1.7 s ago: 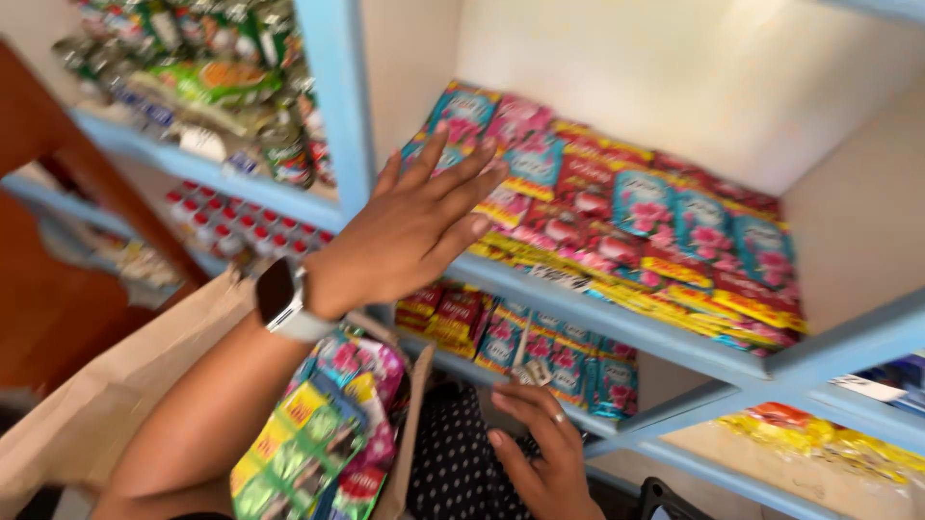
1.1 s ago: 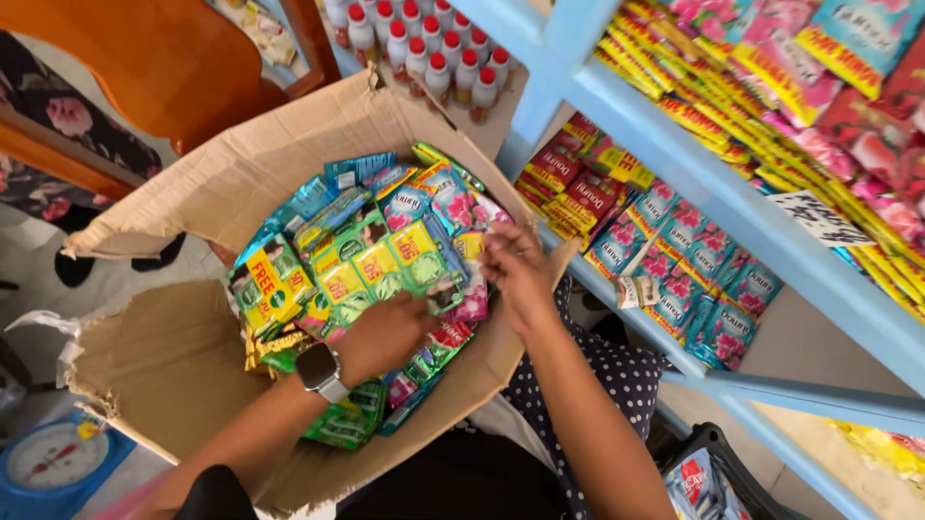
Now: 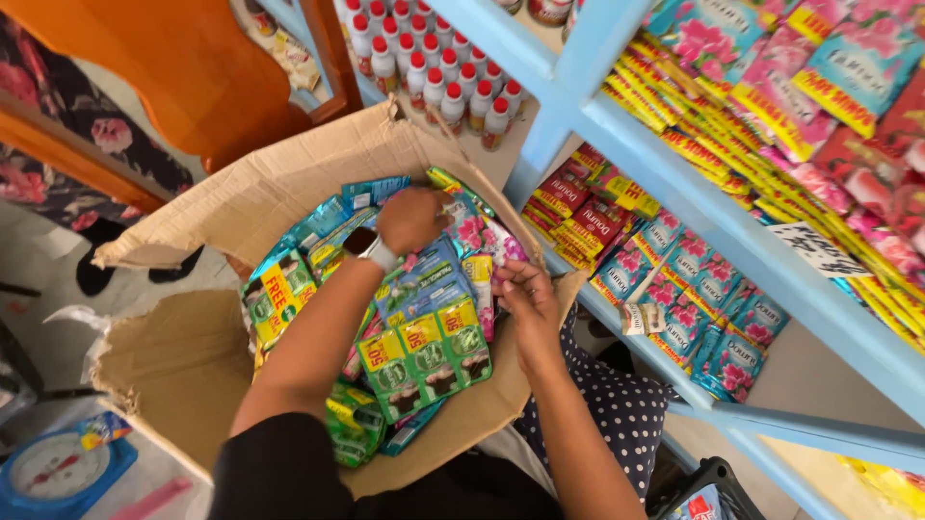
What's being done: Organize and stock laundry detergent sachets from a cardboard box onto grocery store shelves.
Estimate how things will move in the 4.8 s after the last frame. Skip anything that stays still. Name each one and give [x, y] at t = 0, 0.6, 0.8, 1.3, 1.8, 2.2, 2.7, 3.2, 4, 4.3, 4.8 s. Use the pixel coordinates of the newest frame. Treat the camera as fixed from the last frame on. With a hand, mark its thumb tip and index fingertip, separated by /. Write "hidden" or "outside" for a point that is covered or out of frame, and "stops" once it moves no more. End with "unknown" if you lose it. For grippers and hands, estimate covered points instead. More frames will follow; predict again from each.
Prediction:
teal Downy sachet: [465, 225] [510, 268] [495, 307] [731, 266] outside outside [805, 35] stops
left hand: [453, 228]/[452, 206] [489, 263]/[495, 249] [513, 291]/[531, 246] [644, 271]/[690, 246] outside outside [790, 18]/[782, 7] [835, 67]/[838, 31] [560, 249]/[586, 174] [421, 269]/[420, 245] [420, 260]/[423, 238]
right hand: [508, 284]/[509, 265] [505, 299]/[506, 293] [496, 315]/[505, 291] [693, 302]/[757, 267] [887, 89]/outside [827, 114]/[845, 82] [824, 112]/[842, 84] [826, 106]/[842, 79] [564, 262]/[567, 210] [455, 290]/[454, 265] [465, 302]/[469, 275]

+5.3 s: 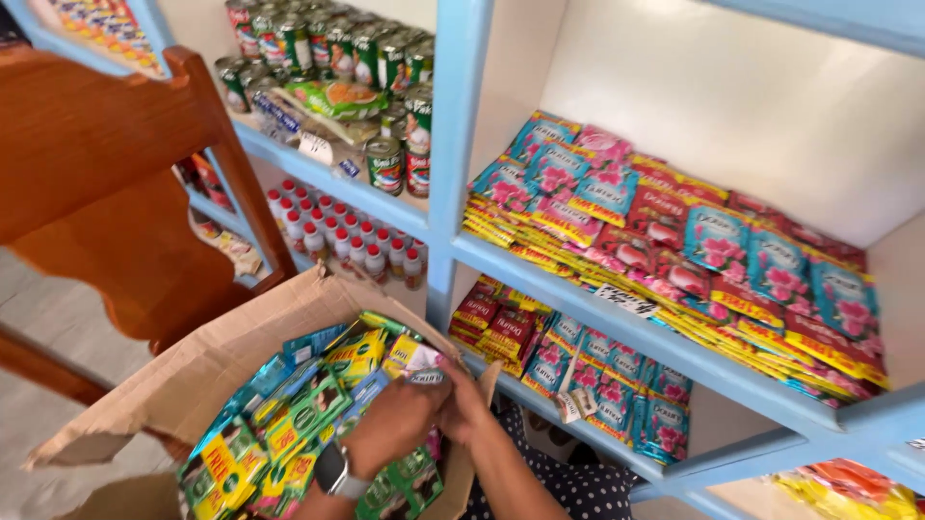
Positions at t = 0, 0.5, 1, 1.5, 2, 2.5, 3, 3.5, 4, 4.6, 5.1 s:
teal Downy sachet: [426, 380] [444, 374] [564, 266] [596, 143] [541, 150] [537, 148] [549, 153] stops
left hand: [428, 408]/[446, 381] [432, 399]/[436, 361] [505, 303]/[511, 285] [519, 235]/[531, 195] [521, 234]/[529, 194] [518, 232]/[527, 189] [622, 187]/[627, 154] [643, 197]/[637, 166] [548, 352]/[578, 297] [381, 403]/[386, 385] [387, 458]/[382, 439]
right hand: [449, 363]/[433, 365] [461, 355]/[455, 338] [583, 285]/[594, 251] [627, 131]/[628, 100] [536, 162]/[552, 131] [540, 153]/[560, 129] [698, 186]/[704, 166] [738, 255]/[750, 227] [560, 391]/[569, 324] [422, 490]/[423, 465] [423, 485]/[424, 458]

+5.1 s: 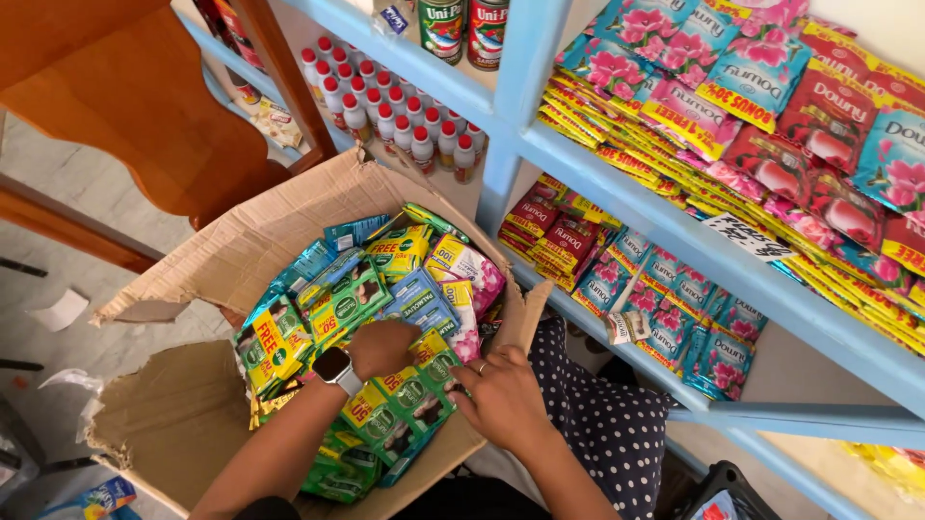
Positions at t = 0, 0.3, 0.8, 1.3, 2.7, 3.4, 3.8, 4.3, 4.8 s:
teal Downy sachet: hidden hidden hidden [391, 222] outside outside outside outside outside
left hand: [416, 362]/[411, 343] [380, 347]/[385, 327] [320, 323]/[320, 308] [386, 237]/[386, 231] outside outside outside [496, 234]/[504, 201] [350, 260]/[338, 243]
right hand: [453, 397]/[455, 372] [451, 398]/[452, 370] [451, 393]/[450, 367] [459, 395]/[455, 368] outside outside outside [631, 335]/[601, 314] [476, 302]/[465, 295]

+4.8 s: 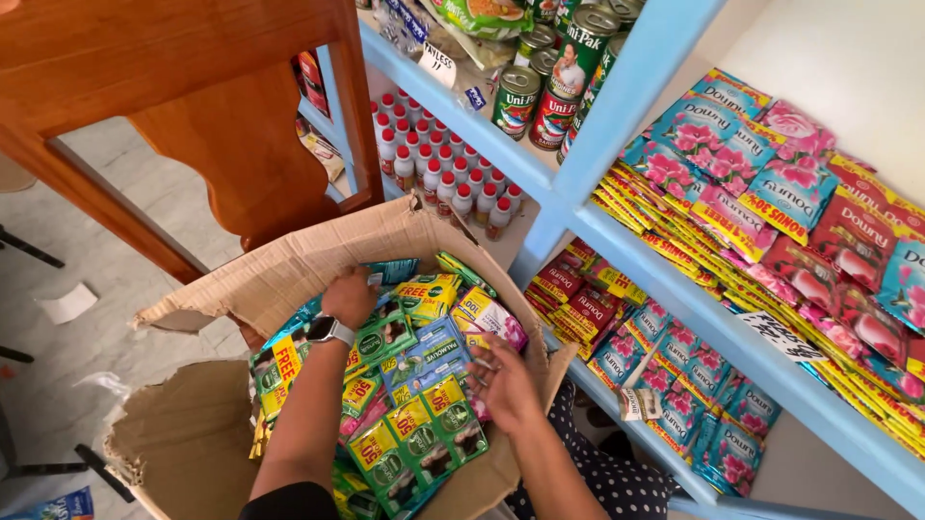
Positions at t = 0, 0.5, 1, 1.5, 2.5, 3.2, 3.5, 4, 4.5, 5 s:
teal Downy sachet: [387, 272] [396, 275] [476, 359] [507, 366] outside outside outside outside stops
left hand: [378, 288]/[370, 269] [374, 286]/[377, 279] [471, 371]/[477, 362] [492, 372]/[499, 337] outside outside outside [899, 386]/[898, 330] [361, 280]/[355, 268] [337, 323]/[322, 320]
right hand: [495, 347]/[485, 338] [510, 359]/[500, 349] [500, 356]/[484, 351] [520, 352]/[522, 333] outside outside outside [827, 502]/[847, 470] [480, 430]/[463, 403] [457, 419]/[458, 396]

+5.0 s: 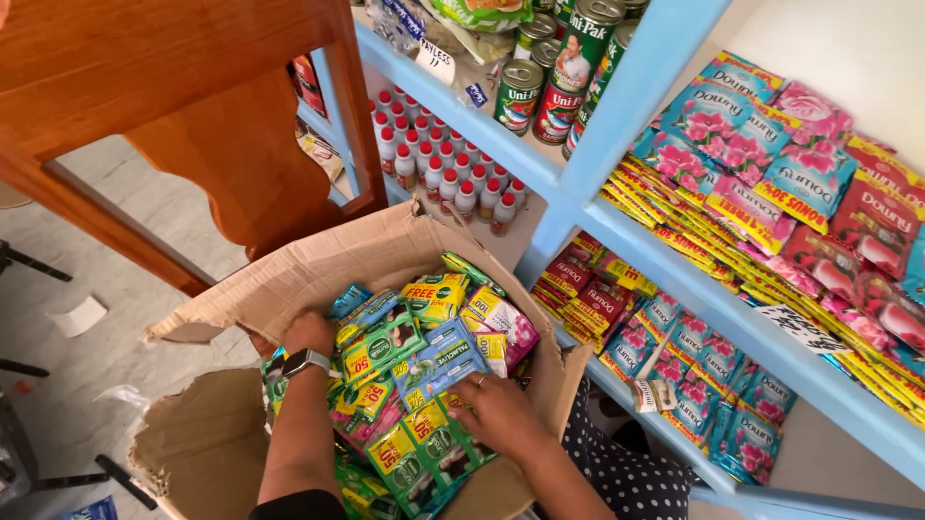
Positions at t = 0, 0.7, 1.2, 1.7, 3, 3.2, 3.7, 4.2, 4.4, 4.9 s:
teal Downy sachet: [347, 302] [442, 323] [441, 319] [503, 326] outside outside outside outside stops
left hand: [335, 323]/[321, 321] [432, 317]/[424, 297] [440, 331]/[424, 313] [508, 315]/[501, 282] outside outside outside outside [829, 295]/[876, 212] [469, 295]/[458, 269]
right hand: [453, 413]/[455, 391] [467, 379]/[469, 367] [469, 373]/[472, 361] [509, 365]/[525, 364] outside outside outside outside [794, 357]/[846, 302] [483, 371]/[483, 335]

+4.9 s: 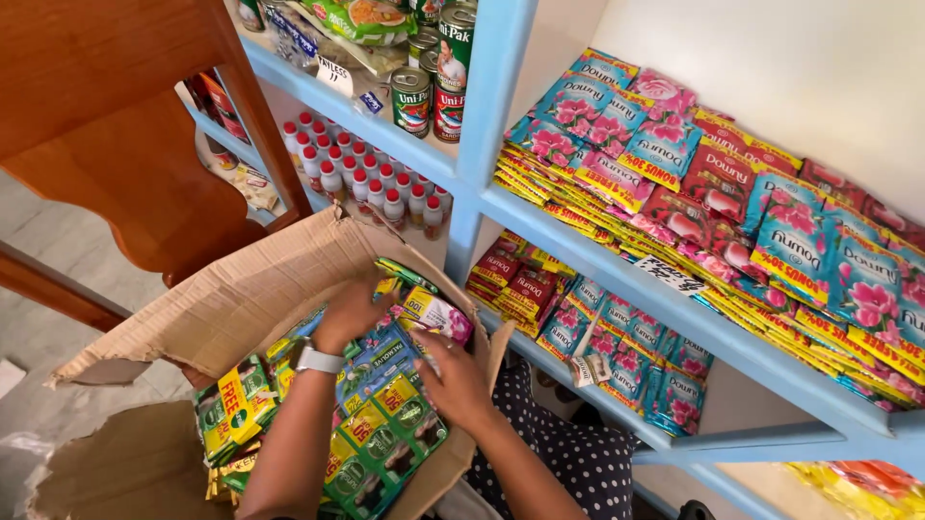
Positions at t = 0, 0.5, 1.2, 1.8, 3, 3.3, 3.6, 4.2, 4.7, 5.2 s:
teal Downy sachet: hidden [398, 293] [539, 350] [782, 206] [739, 185] [743, 183] [744, 216] stops
left hand: [400, 295]/[389, 272] [394, 292]/[391, 277] [512, 352]/[523, 324] [764, 212]/[791, 180] [783, 224]/[779, 186] [798, 217]/[792, 175] [692, 240]/[708, 194] [292, 343]/[285, 327] [231, 385]/[207, 357] [309, 345]/[281, 311]
right hand: [414, 364]/[412, 330] [446, 339]/[440, 318] [562, 348]/[556, 328] [767, 396]/[790, 367] [780, 252]/[798, 223] [823, 260]/[846, 223] [838, 322]/[865, 263] [381, 414]/[371, 377] [406, 433]/[399, 395] [408, 442]/[404, 403]

